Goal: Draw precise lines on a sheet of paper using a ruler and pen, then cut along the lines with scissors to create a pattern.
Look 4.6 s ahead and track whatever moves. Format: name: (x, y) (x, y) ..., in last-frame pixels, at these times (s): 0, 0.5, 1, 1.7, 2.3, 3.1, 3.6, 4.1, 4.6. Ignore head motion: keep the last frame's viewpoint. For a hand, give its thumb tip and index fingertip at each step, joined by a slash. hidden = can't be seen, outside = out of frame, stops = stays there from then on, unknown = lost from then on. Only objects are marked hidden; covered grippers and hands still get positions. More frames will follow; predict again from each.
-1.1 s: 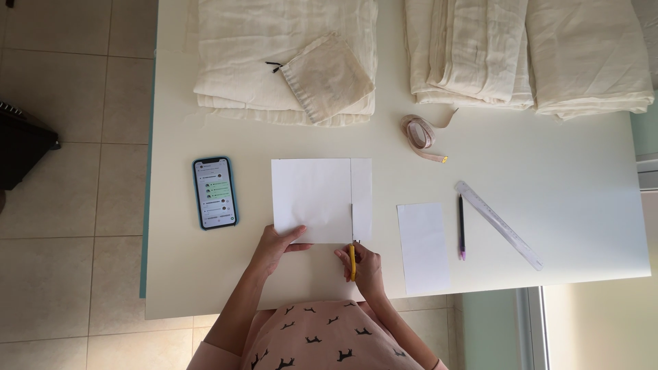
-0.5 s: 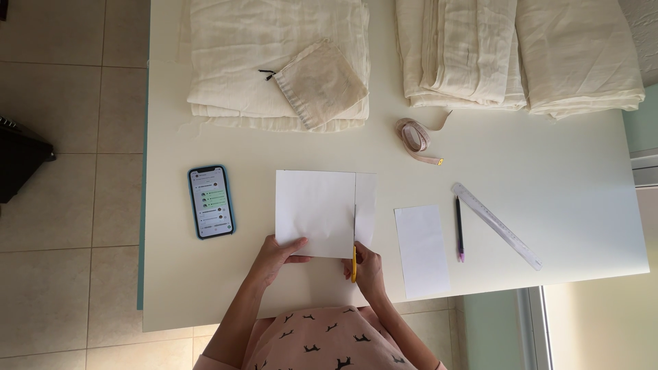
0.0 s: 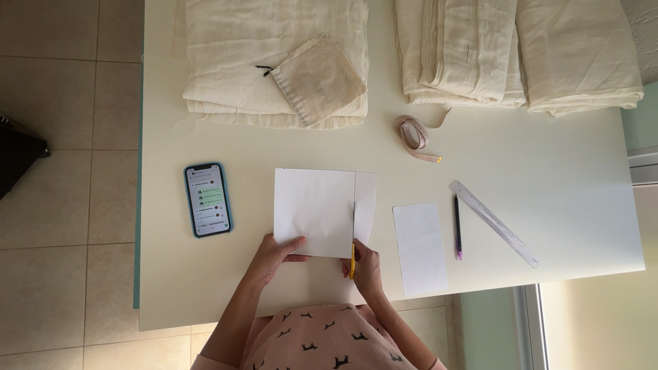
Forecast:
yellow-handled scissors: (353, 244) (355, 236) (355, 234) (357, 229) (359, 228) (464, 221) (484, 223) (489, 248) (489, 248)
square white paper sheet: (315, 213) (316, 218) (316, 218) (317, 223) (318, 228) (321, 222) stops
narrow white paper strip: (365, 210) (367, 213) (365, 212) (368, 211) (369, 212) (390, 187) stops
left hand: (304, 241)/(302, 235) (305, 245)/(303, 239) (304, 245)/(303, 239) (304, 250)/(304, 244) (303, 255)/(306, 251) (311, 248)/(309, 232) (340, 263)/(341, 235) (312, 299)/(312, 252) (348, 328)/(365, 287)
right hand: (341, 257)/(344, 258) (342, 248)/(343, 248) (341, 244)/(343, 247) (344, 239)/(345, 240) (348, 236)/(354, 247) (450, 239)/(470, 223) (481, 242)/(490, 228) (315, 271)/(308, 244) (277, 329)/(256, 318)

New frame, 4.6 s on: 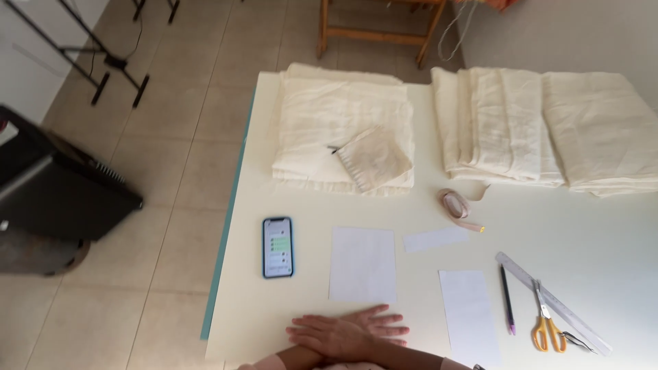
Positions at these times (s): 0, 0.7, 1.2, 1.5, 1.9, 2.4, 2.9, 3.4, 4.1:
left hand: outside/(403, 334) outside/(393, 333) (380, 368)/(393, 330) (382, 361)/(394, 330) (384, 359)/(397, 331) (379, 352)/(392, 328) (376, 304)/(381, 275) (390, 289)/(390, 257) (302, 248)/(255, 238)
right hand: (311, 356)/(292, 340) (309, 281)/(300, 269) (310, 282)/(300, 268) (310, 281)/(301, 267) (310, 281)/(301, 269) (320, 279)/(311, 259) (462, 320)/(470, 294) (467, 289)/(488, 269) (338, 242)/(335, 224)

